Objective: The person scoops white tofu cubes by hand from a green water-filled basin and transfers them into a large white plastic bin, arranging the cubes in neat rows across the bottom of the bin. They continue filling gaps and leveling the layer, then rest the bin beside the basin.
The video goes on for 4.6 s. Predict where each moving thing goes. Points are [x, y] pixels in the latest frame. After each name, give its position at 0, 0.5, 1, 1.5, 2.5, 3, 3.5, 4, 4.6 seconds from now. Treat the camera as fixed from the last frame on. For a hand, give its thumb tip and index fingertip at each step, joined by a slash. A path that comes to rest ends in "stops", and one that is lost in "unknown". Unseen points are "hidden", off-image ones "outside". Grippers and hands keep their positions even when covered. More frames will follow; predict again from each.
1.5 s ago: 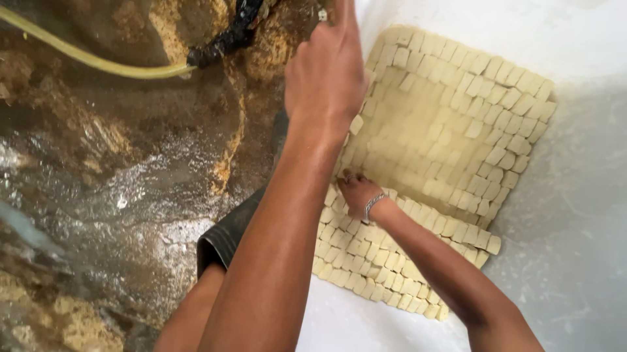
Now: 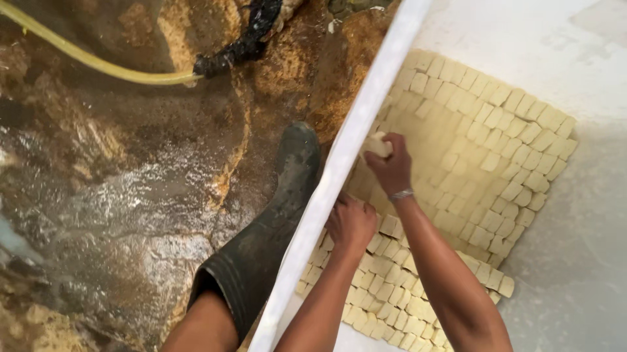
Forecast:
left hand: [366, 205]/[339, 193] [394, 219]/[356, 203] [388, 218]/[361, 202] [388, 215]/[372, 176] [413, 214]/[403, 211] [390, 225]/[387, 219] [407, 244]/[401, 232] [421, 241]/[417, 226] [386, 105]/[391, 81]
right hand: [366, 154]/[382, 139] [340, 185]/[343, 179] [340, 200]/[343, 187] [477, 249]/[475, 238] outside [384, 232]/[389, 228] [402, 253]/[414, 236] [419, 262]/[438, 237] [422, 245]/[436, 228]

